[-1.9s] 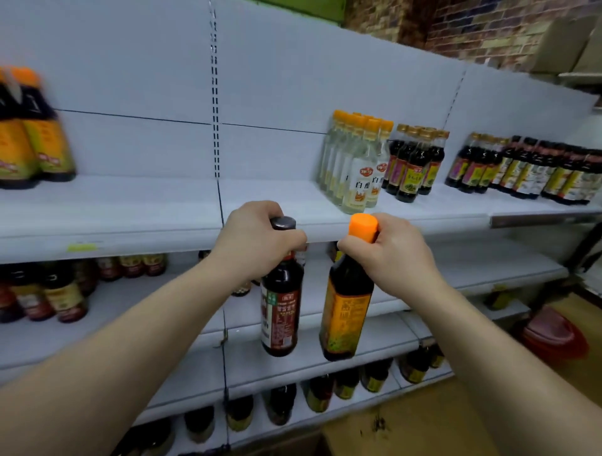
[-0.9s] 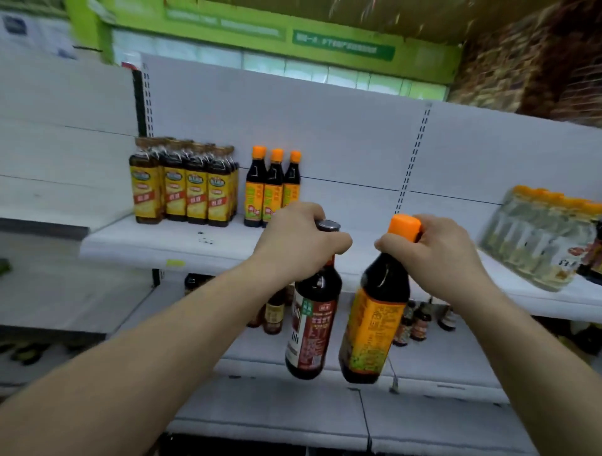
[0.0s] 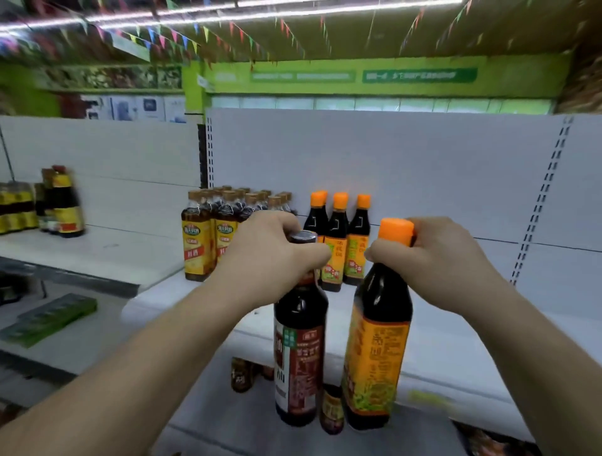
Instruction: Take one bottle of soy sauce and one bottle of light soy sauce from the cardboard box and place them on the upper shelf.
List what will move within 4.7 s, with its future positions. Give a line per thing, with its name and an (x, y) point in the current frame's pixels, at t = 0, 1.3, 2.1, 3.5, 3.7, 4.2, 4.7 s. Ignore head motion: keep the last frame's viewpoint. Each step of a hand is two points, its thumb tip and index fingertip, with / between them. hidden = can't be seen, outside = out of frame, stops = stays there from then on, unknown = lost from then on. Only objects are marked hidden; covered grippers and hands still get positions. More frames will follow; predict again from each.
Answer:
soy sauce bottle with orange cap and yellow label: (379, 331) (327, 257) (323, 260) (344, 262) (351, 258) (358, 251) (356, 247)
light soy sauce bottle with red and white label: (300, 334) (296, 255) stops
left hand: (321, 252)/(296, 257) (315, 215)/(297, 214) (317, 220)/(313, 214) (315, 225)/(307, 222) (314, 225)/(308, 223) stops
right hand: (371, 247)/(406, 261) (327, 217)/(342, 225) (324, 221)/(332, 229) (342, 278)/(356, 259) (350, 274)/(362, 257) (359, 263)/(367, 248) (359, 259)/(364, 247)

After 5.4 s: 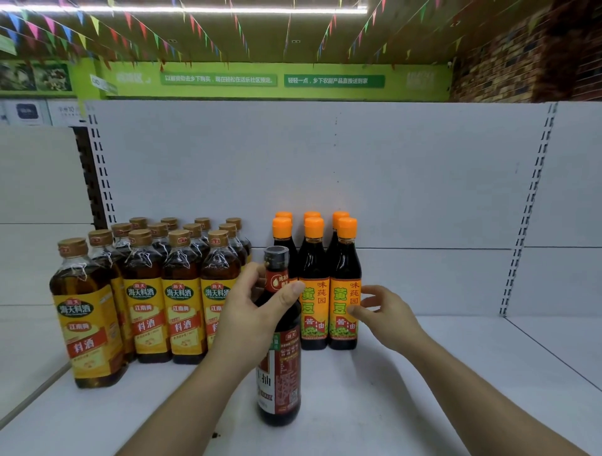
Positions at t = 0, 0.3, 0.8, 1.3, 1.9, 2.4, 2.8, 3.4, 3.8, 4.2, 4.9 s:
light soy sauce bottle with red and white label: (279, 340) (278, 341) (279, 341) (287, 340) (333, 331) (377, 324) (400, 312) (398, 293) (391, 282) (383, 277) (382, 274)
left hand: (298, 283)/(286, 279) (292, 293)/(291, 275) (269, 352)/(266, 322) (267, 359)/(267, 327) (320, 354)/(320, 335) (360, 360)/(365, 336) (393, 361)/(393, 322) (402, 356)/(384, 303) (395, 345)/(382, 294) (392, 337)/(381, 286) (398, 332)/(388, 290)
right hand: (350, 303)/(361, 288) (347, 312)/(360, 304) (287, 363)/(283, 328) (296, 365)/(301, 329) (342, 356)/(343, 321) (389, 343)/(381, 318) (412, 327)/(407, 305) (411, 306)/(408, 293) (403, 295)/(399, 284) (395, 289)/(391, 280) (394, 289)/(390, 281)

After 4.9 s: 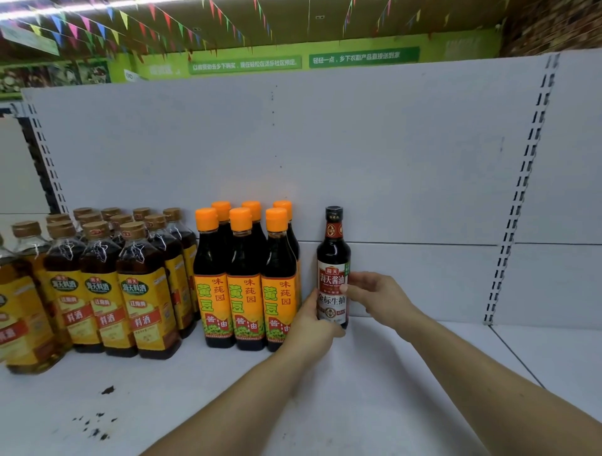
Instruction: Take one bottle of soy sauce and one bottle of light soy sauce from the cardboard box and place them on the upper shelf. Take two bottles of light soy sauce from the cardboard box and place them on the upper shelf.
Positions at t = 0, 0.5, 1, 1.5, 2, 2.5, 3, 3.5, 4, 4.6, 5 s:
left hand: (341, 337)/(335, 289) (338, 314)/(326, 308) (296, 339)/(292, 336) (238, 408)/(250, 398) outside unknown
right hand: (344, 288)/(343, 278) (346, 289)/(349, 300) (337, 331)/(340, 335) (293, 403)/(298, 410) outside unknown

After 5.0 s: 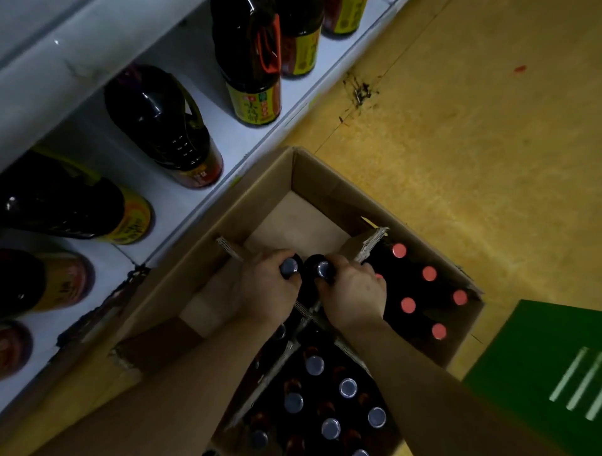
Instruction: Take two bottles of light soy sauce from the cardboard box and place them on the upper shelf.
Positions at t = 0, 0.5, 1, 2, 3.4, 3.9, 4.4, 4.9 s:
light soy sauce bottle with red and white label: (319, 271) (317, 271) (319, 275) (358, 278) hidden hidden hidden hidden
left hand: (300, 270)/(297, 254) (294, 267)/(288, 255) (295, 274)/(288, 263) (315, 281)/(302, 272) unknown
right hand: (320, 273)/(327, 255) (315, 274)/(327, 263) (316, 281)/(327, 270) (363, 289)/(373, 275) unknown

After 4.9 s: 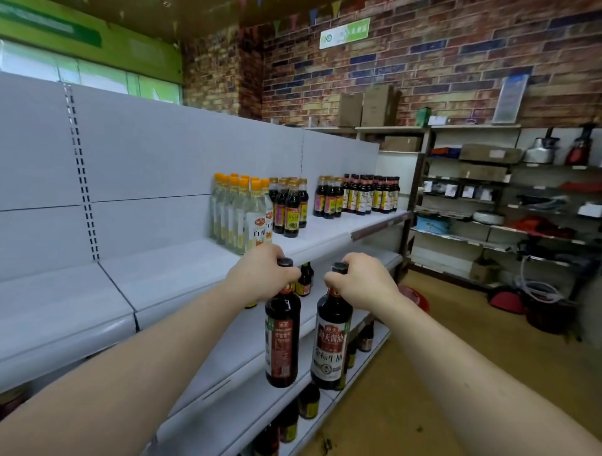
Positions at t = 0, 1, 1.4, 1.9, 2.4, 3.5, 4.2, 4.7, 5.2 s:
light soy sauce bottle with red and white label: (282, 326) (129, 332) outside outside outside outside outside outside outside
light soy sauce bottle with red and white label: (332, 329) (196, 328) (21, 358) outside outside outside outside outside outside
left hand: (295, 270)/(282, 271) (148, 258)/(132, 258) outside outside outside outside outside outside outside
right hand: (326, 273)/(341, 278) (186, 265)/(211, 269) (16, 265)/(53, 273) outside outside outside outside/(2, 223) outside/(9, 264) outside/(8, 267)

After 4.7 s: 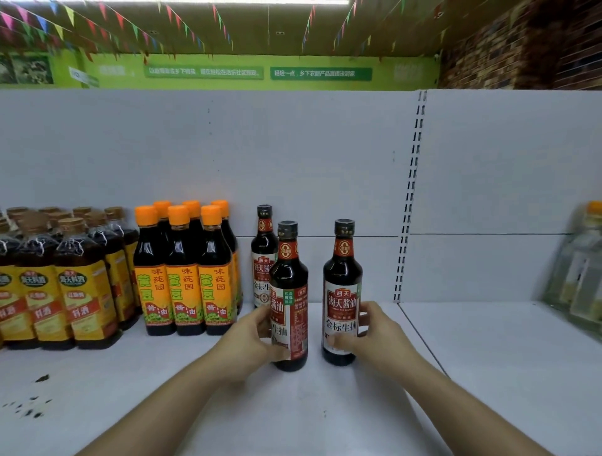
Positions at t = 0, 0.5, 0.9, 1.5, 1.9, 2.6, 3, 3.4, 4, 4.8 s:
light soy sauce bottle with red and white label: (288, 298) (294, 295) (296, 290) (299, 288) (299, 285) (299, 277) (297, 270) (295, 267) (295, 264) (294, 262)
light soy sauce bottle with red and white label: (341, 295) (342, 293) (341, 291) (339, 290) (336, 287) (333, 277) (328, 273) (326, 267) (324, 263) (324, 261)
left hand: (289, 360)/(283, 308) (306, 347)/(291, 310) (316, 335)/(289, 307) (302, 338)/(287, 315) (302, 332)/(286, 312) (301, 322)/(289, 310) (299, 314)/(286, 305) (298, 309)/(287, 302) (291, 305)/(280, 299) (288, 307)/(281, 302)
right hand: (328, 337)/(347, 306) (332, 337)/(345, 308) (333, 336)/(345, 306) (330, 338)/(343, 307) (327, 333)/(339, 304) (325, 322)/(330, 301) (322, 313)/(338, 295) (319, 303)/(333, 290) (318, 300)/(331, 288) (317, 301)/(328, 289)

